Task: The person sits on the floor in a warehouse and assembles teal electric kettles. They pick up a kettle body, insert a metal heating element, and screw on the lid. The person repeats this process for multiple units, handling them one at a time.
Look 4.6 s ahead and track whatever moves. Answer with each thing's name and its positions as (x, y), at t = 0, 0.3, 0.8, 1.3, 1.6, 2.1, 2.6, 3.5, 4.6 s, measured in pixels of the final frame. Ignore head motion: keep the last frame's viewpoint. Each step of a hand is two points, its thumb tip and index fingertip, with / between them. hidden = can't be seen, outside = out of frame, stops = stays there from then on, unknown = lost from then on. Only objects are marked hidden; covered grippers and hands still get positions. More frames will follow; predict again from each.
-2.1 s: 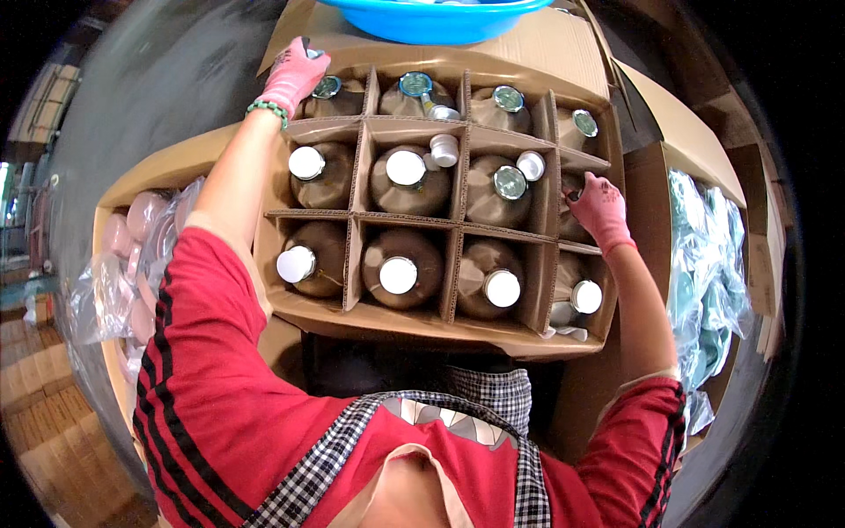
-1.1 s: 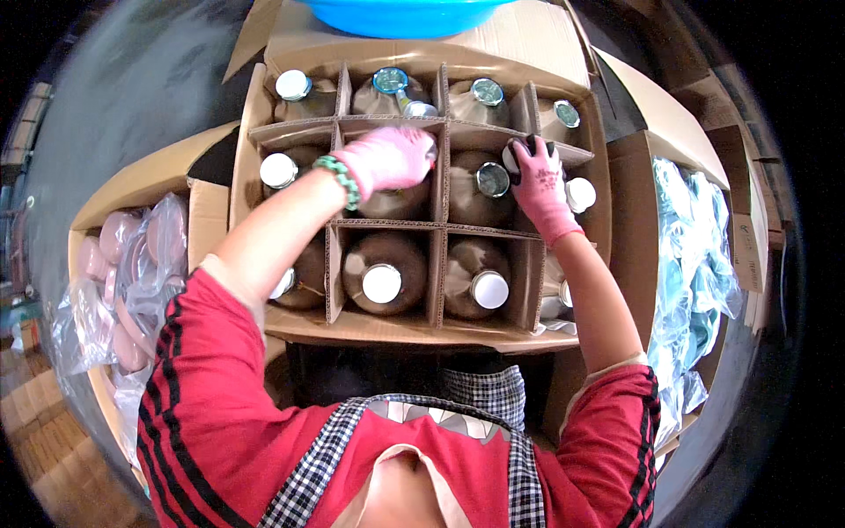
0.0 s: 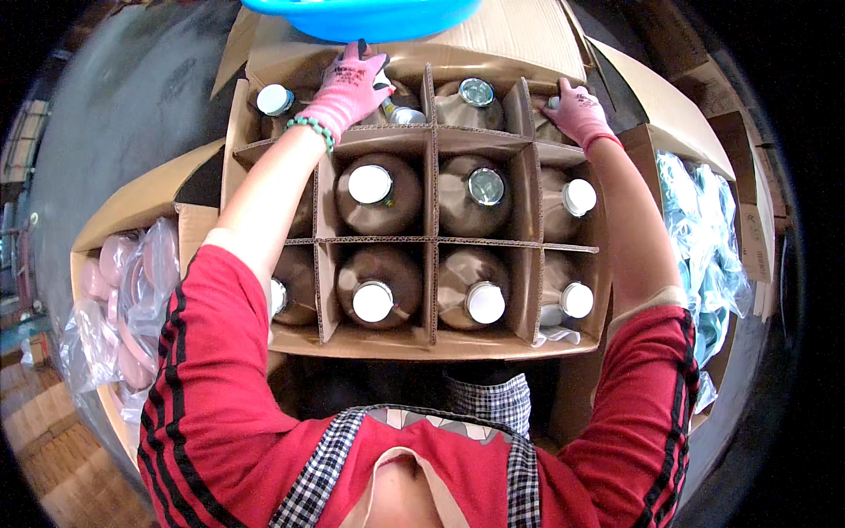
white bottle cap: (554, 102) (556, 102) (558, 102) (560, 102) (571, 109) stops
white bottle cap: (408, 116) (408, 116) (408, 116) (451, 140) (484, 161) (488, 174) (492, 186) stops
left hand: (392, 86)/(382, 56) (406, 90)/(388, 64) (419, 94)/(414, 66) (424, 116)/(416, 108) (487, 178)/(493, 142) (512, 205)/(497, 178) outside (345, 2)/(338, 11) (373, 2)/outside
right hand: (543, 103)/(561, 83) (542, 101)/(554, 90) (540, 89)/(564, 85) (540, 100)/(577, 84) (592, 232)/(625, 208) (590, 285)/(610, 275) (585, 285)/(601, 275) stops

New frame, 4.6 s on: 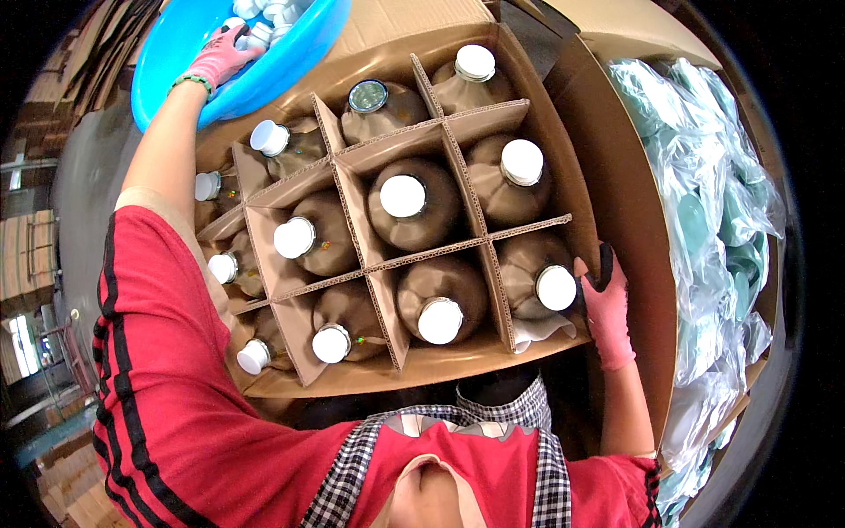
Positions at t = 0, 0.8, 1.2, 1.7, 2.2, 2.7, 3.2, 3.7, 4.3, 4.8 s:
white bottle cap: hidden (206, 15) (362, 94) stops
left hand: (257, 53)/(246, 20) (227, 15)/(215, 10) (367, 95)/(372, 73) (404, 91)/(374, 64) (364, 304)/(347, 251) (339, 473)/(324, 465) (298, 517)/(275, 514) (287, 521)/(273, 523) (318, 517)/(319, 513) (325, 507)/(322, 505)
right hand: (580, 262)/(597, 245) (579, 261)/(595, 243) (583, 256)/(595, 240) (583, 255)/(596, 240) (577, 244)/(594, 229) (571, 299)/(598, 276) (440, 450)/(440, 430) (429, 434)/(427, 416) (431, 443)/(435, 420) (440, 434)/(440, 417)

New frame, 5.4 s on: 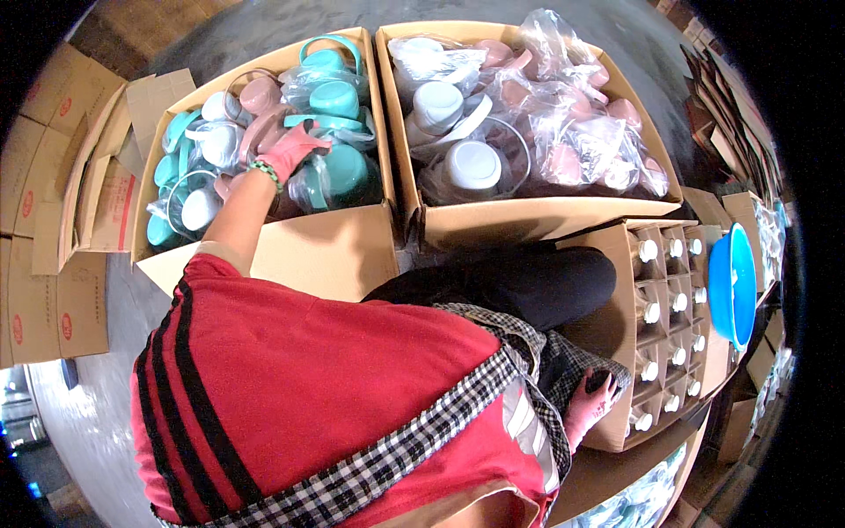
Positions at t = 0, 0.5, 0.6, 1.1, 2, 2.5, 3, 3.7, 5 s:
bagged turquoise flask: (337, 174) (324, 126) (319, 136) (335, 180) (339, 163) hidden hidden hidden (334, 174)
left hand: (329, 139)/(327, 126) (283, 37)/(303, 29) (275, 47)/(296, 40) (339, 125)/(335, 123) (362, 162)/(339, 128) (332, 147)/(313, 127) (328, 130)/(312, 117) (386, 116)/(383, 111) (494, 177)/(499, 122)
right hand: (589, 372)/(608, 372) (586, 371)/(606, 370) (585, 368)/(607, 367) (587, 374)/(611, 373) (578, 351)/(598, 344) (564, 341)/(579, 336) (563, 325)/(575, 325) (560, 322)/(574, 321) (576, 351)/(593, 342)

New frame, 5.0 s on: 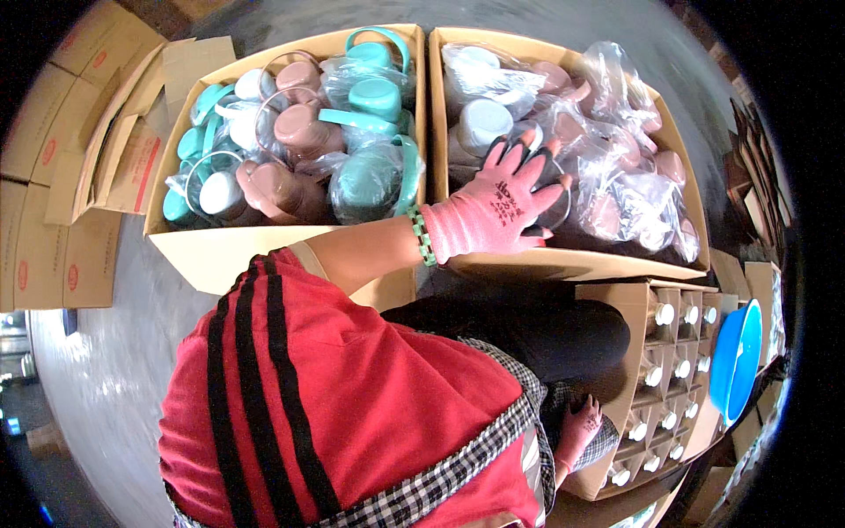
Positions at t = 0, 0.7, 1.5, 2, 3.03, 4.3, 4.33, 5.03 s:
teal flask body with handles: hidden hidden hidden hidden (325, 527) outside outside outside
left hand: (539, 228)/(559, 173) (453, 120)/(438, 91) (596, 217)/(592, 202) (603, 438)/(620, 443) (572, 450)/(580, 451) (595, 396)/(606, 393) (595, 396)/(606, 393) (595, 387)/(605, 384)
right hand: (572, 402)/(590, 397) (567, 403)/(587, 397) (561, 409)/(582, 404) (495, 527)/outside outside outside outside outside

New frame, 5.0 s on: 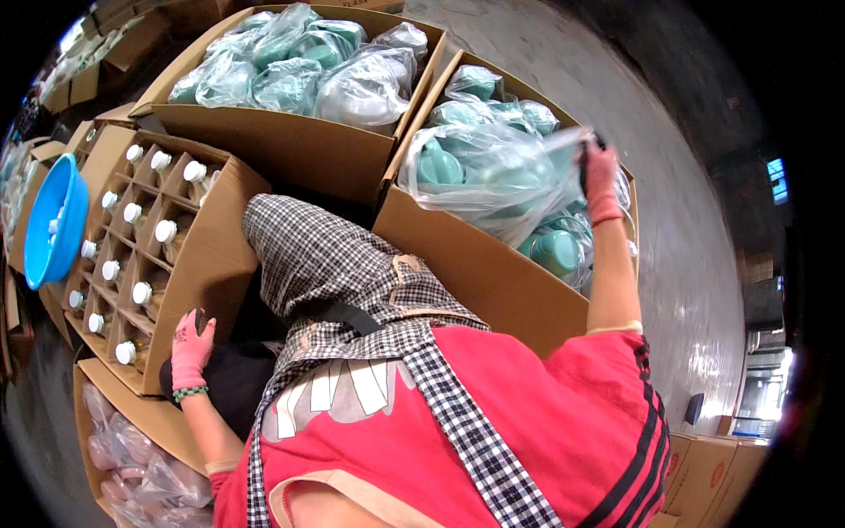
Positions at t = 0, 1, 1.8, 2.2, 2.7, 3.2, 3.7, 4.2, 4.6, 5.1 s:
teal flask body with handles: (499, 178) (120, 310) (216, 276) (307, 315) (233, 286) (207, 285) (162, 257) (190, 335) (188, 329) (186, 323)
clear plastic bag: (508, 178) (75, 303) (220, 376) (236, 372) (192, 360) (207, 404) (264, 371) (257, 413) stops
round teal base lid with black center: hidden hidden hidden hidden (179, 406) (129, 300) (107, 169) (130, 308) (137, 296) (132, 290)
left hand: (210, 321)/(199, 312) (157, 348)/(127, 322) (132, 317)/(135, 279) (254, 276)/(262, 258) (200, 349)/(156, 342) (215, 404)/(197, 401) (290, 395)/(280, 379) (88, 369)/(98, 346) (100, 368)/(95, 343) (112, 354)/(100, 321)

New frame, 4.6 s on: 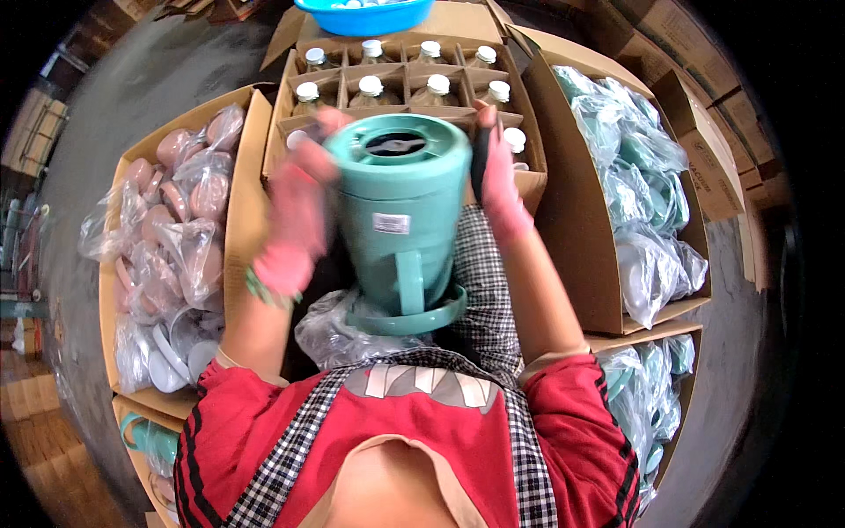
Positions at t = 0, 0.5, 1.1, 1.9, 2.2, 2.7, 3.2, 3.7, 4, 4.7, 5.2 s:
round teal base lid with black center: (397, 145) (398, 135) (399, 132) (318, 84) (328, 70) (304, 112) (309, 120) (256, 130) (208, 130) (271, 195) (270, 211)
silver glass flask liner: (512, 149) (512, 149) (512, 149) (512, 149) (512, 149) (503, 151) (511, 141) (547, 25) (338, 30) (385, 118) (393, 162)
left hand: (328, 147)/(340, 122) (363, 164)/(370, 120) (385, 184)/(388, 139) (300, 151)/(273, 110) (349, 148)/(309, 107) (280, 138)/(313, 123) (285, 142)/(304, 129) (294, 105)/(315, 88) (257, 56)/(268, 49) (285, 149)/(295, 139) (292, 151)/(305, 135)
right hand: (473, 118)/(455, 122) (461, 101)/(461, 108) (470, 110)/(485, 117) (329, 141)/(364, 68) (433, 50)/(363, 117) (503, 148)/(517, 130) (510, 126)/(527, 118) (675, 58)/(662, 46) (456, 88)/(456, 68) (425, 138)/(418, 75) (418, 183)/(394, 145)

